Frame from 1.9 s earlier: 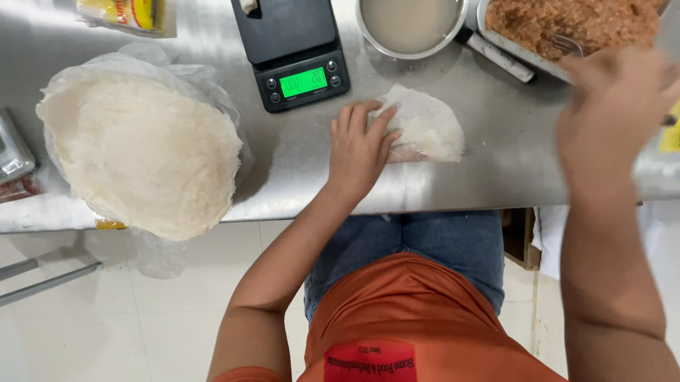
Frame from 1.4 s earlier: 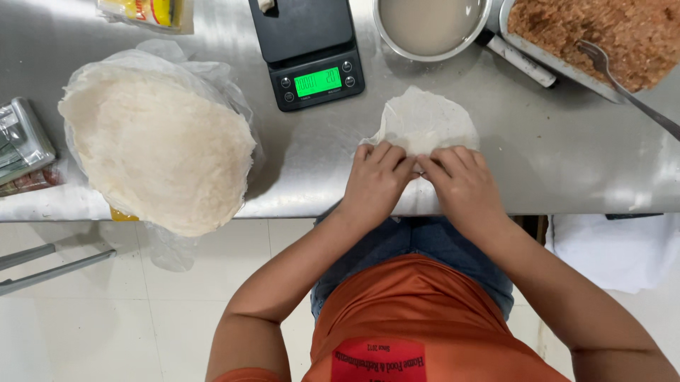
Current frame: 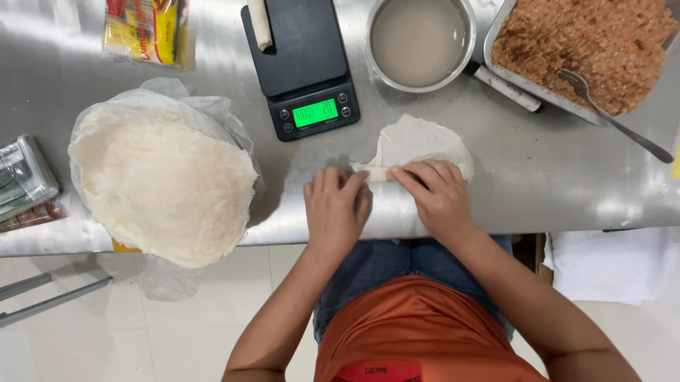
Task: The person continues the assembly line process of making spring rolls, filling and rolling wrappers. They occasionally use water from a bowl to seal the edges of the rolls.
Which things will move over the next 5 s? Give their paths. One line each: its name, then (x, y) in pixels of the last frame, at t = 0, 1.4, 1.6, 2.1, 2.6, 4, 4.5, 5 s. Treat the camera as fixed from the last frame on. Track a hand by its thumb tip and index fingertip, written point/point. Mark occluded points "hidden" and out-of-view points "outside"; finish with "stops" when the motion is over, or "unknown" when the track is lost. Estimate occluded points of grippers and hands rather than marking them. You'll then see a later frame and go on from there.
spring roll in white wrapper: (409, 164) (417, 160) (419, 151) (413, 163) (411, 162) (416, 160) (413, 154) (417, 140)
left hand: (367, 186)/(365, 172) (403, 172)/(407, 164) (404, 155)/(409, 155) (395, 177)/(408, 168) (408, 188)/(417, 164) (411, 166)/(415, 162) (398, 154)/(402, 149) (401, 146)/(400, 139)
right hand: (407, 177)/(391, 170) (430, 169)/(426, 164) (434, 150)/(430, 150) (425, 176)/(419, 166) (447, 128)/(424, 90) (477, 155)/(433, 141) (427, 150)/(424, 146) (432, 147)/(423, 132)

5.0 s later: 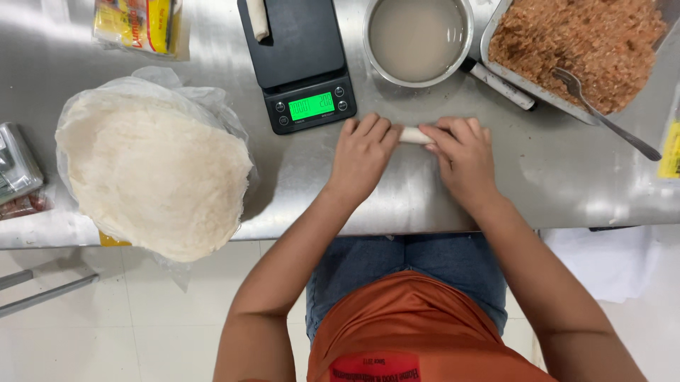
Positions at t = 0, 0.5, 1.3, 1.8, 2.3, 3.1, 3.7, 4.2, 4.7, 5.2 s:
spring roll in white wrapper: (414, 135) (386, 145) outside outside outside hidden hidden hidden hidden hidden
thin stack of round wrappers: (154, 176) (154, 176) (154, 176) (154, 176) (179, 186) (411, 179) (416, 183) (424, 186) (425, 184) (427, 179)
left hand: (397, 141)/(397, 134) (375, 162)/(367, 125) (242, 2)/outside outside (344, 180)/(343, 164) (369, 232)/(369, 221) (365, 215)/(365, 209) (369, 223)/(363, 197) (364, 221)/(361, 189) (372, 210)/(369, 181)
right hand: (429, 143)/(420, 127) (402, 143)/(397, 110) outside outside (213, 156)/(200, 111) (378, 243)/(377, 231) (373, 229)/(375, 218) (398, 206)/(392, 210) (392, 216)/(382, 200) (399, 205)/(393, 197)

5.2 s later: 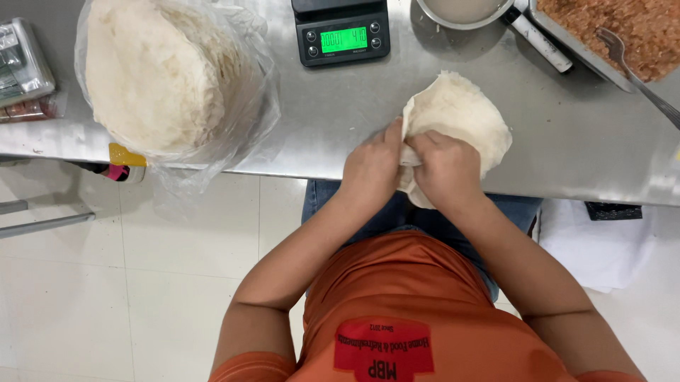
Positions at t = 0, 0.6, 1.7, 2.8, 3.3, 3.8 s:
thin stack of round wrappers: (455, 129) (432, 132) (423, 154) (360, 139) (354, 134) (345, 125)
thin white wrapper sheet: hidden hidden hidden (545, 139) (481, 126) (475, 121)
left hand: (394, 156)/(395, 126) (389, 144)/(401, 113) (389, 154)/(417, 119) (304, 131)/(311, 124) (303, 139)/(308, 101) (392, 173)/(389, 154)
right hand: (421, 156)/(416, 147) (453, 125)/(451, 115) (448, 118)/(449, 108) (605, 115)/(622, 147) (521, 106)/(535, 102) (403, 166)/(408, 150)

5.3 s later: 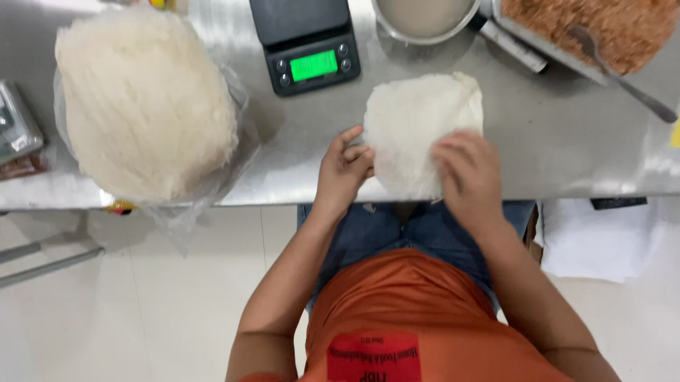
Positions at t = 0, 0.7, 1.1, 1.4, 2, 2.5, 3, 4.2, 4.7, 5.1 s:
thin white wrapper sheet: (423, 134) (429, 132) (423, 135) (432, 138) (443, 136) (445, 141) (450, 137) (436, 143) (434, 148) (428, 150)
left hand: (369, 153)/(362, 133) (364, 144)/(376, 142) (340, 129)/(377, 126) (377, 163)/(382, 159) (385, 139)/(384, 137) (395, 159)/(394, 147) (394, 162)/(399, 153) (393, 149)/(409, 128) (398, 145)/(402, 123) (398, 142)/(405, 128)
right hand: (437, 157)/(435, 146) (392, 161)/(382, 146) (497, 174)/(460, 172) (436, 162)/(423, 141) (421, 154)/(411, 143) (413, 148)/(403, 144) (424, 152)/(424, 145) (446, 142)/(436, 131) (429, 146)/(417, 139) (410, 143)/(408, 122)

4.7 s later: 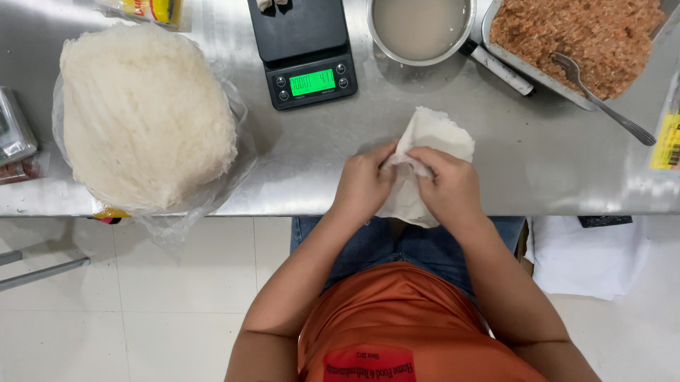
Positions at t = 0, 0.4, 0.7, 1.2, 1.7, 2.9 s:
thin white wrapper sheet: (427, 164) (421, 166) (412, 169) (405, 172) (412, 168) (405, 170)
left hand: (392, 161)/(397, 140) (393, 158)/(399, 145) (377, 155)/(384, 147) (390, 143)/(395, 132) (383, 144)/(386, 135) (382, 145)/(384, 140)
right hand: (422, 162)/(411, 156) (404, 160)/(402, 140) (406, 148)/(404, 135) (429, 140)/(418, 138) (422, 139)/(422, 137) (431, 134)/(427, 131)

